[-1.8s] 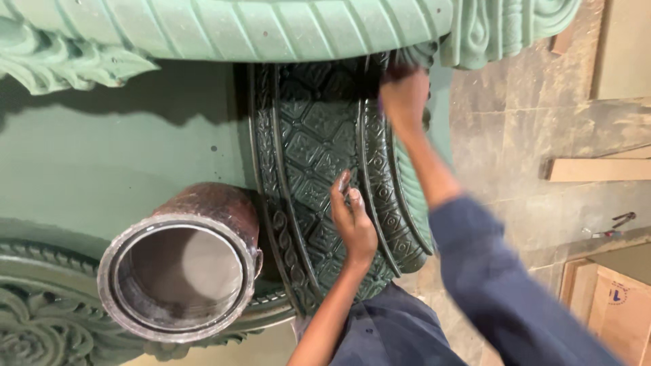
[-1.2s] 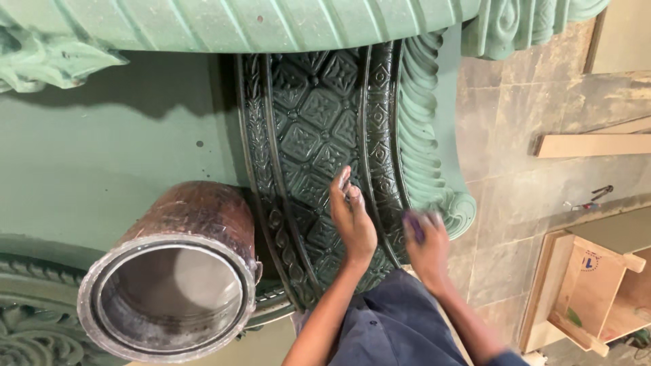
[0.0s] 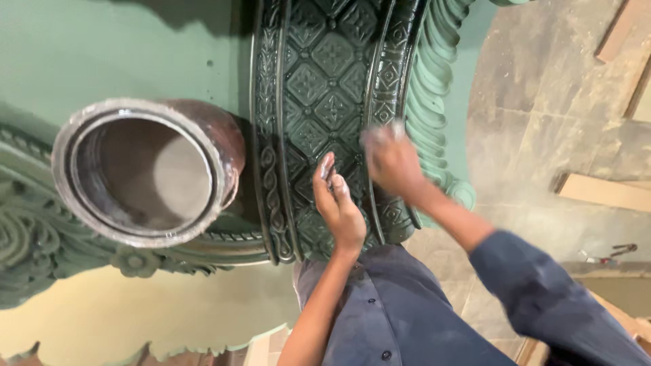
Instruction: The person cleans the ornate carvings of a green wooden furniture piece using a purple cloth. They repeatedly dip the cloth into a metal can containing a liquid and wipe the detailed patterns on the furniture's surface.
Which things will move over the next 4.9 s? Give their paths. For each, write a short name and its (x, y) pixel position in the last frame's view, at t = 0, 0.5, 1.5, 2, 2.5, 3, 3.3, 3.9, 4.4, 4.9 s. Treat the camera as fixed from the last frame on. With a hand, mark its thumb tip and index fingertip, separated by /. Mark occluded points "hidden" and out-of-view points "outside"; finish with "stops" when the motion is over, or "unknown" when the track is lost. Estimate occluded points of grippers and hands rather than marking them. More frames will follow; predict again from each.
purple cloth: (371, 142) (376, 131) (384, 120) (403, 130) (387, 136) (383, 134) (394, 85) (397, 114) (401, 179) outside
left hand: (337, 176)/(329, 156) (362, 196)/(351, 182) (404, 200)/(386, 191) (411, 170)/(389, 170) (419, 194)/(398, 199) (413, 212)/(394, 217) (412, 216)/(395, 220) (415, 221)/(397, 224) (414, 220)/(395, 224) (415, 207)/(396, 211)
right hand: (374, 150)/(366, 139) (379, 151)/(370, 136) (394, 129)/(377, 125) (414, 131)/(391, 137) (402, 133)/(384, 144) (390, 139)/(376, 130) (405, 81)/(390, 69) (420, 96)/(393, 122) (418, 166)/(399, 187) outside

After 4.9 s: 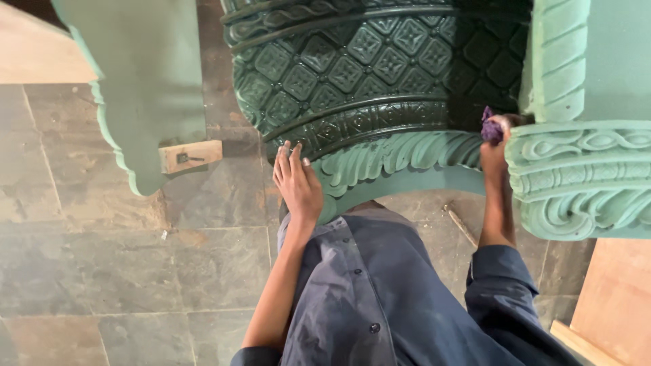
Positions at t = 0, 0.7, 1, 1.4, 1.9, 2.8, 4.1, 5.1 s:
purple cloth: (492, 128) (267, 152) (290, 132) (278, 134) (272, 137) (280, 145) (315, 137) (349, 105)
left hand: (305, 162)/(298, 144) (239, 192)/(227, 181) (237, 191)/(224, 179) (233, 188)/(221, 177) (239, 178)/(227, 166) (252, 176)/(240, 164) (247, 180)/(232, 167) (320, 129)/(291, 108)
right hand: (488, 130)/(487, 114) (286, 163)/(266, 158) (300, 151)/(280, 135) (298, 142)/(278, 128) (292, 144)/(268, 129) (300, 154)/(281, 141) (311, 136)/(307, 123) (359, 109)/(361, 97)

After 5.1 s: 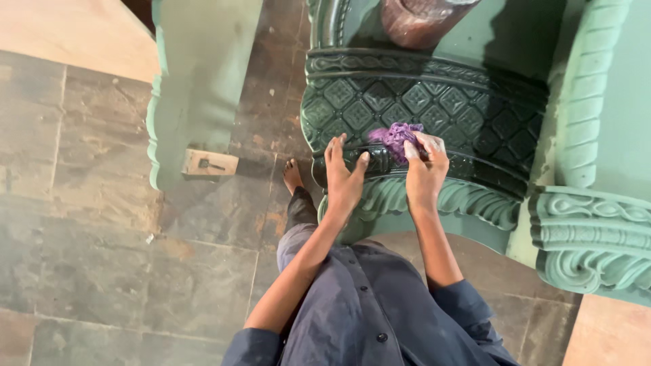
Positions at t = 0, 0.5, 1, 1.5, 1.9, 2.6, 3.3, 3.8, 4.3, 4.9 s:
purple cloth: (399, 140) (418, 151) (440, 149) (453, 125) (412, 118) (390, 119) (398, 143) (368, 164) (356, 165) (326, 172)
left hand: (369, 155)/(347, 133) (409, 135)/(405, 129) (408, 119)/(405, 108) (436, 110)/(428, 102) (400, 95)/(402, 87) (371, 100)/(379, 97) (384, 133)/(391, 135) (325, 148)/(331, 146) (322, 153)/(328, 151) (310, 133)/(317, 129)
right hand: (407, 145)/(411, 136) (446, 138)/(446, 125) (460, 127)/(460, 133) (481, 104)/(479, 112) (443, 116)/(446, 96) (444, 132)/(438, 110) (415, 150)/(414, 120) (366, 168)/(368, 146) (351, 177)/(357, 158) (318, 189)/(316, 171)

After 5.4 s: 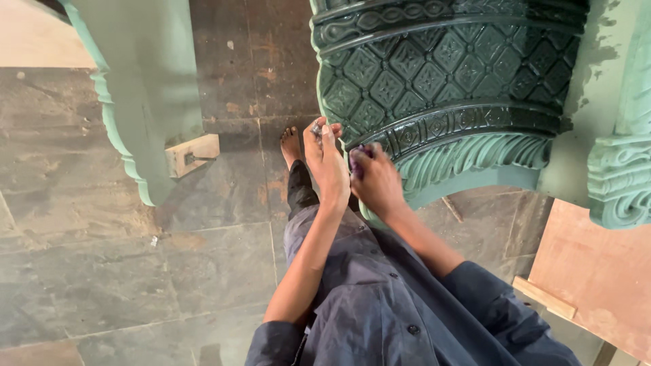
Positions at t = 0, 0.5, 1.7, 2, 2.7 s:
purple cloth: (358, 161) (359, 160) (370, 171) (349, 158) (353, 151)
left hand: (326, 129)/(326, 119) (325, 135)/(324, 125) (337, 133)/(338, 123) (327, 135)/(326, 126) (341, 134)/(337, 124)
right hand: (354, 175)/(350, 156) (358, 174)/(354, 152) (374, 175)/(370, 170) (346, 177)/(342, 161) (357, 173)/(352, 159)

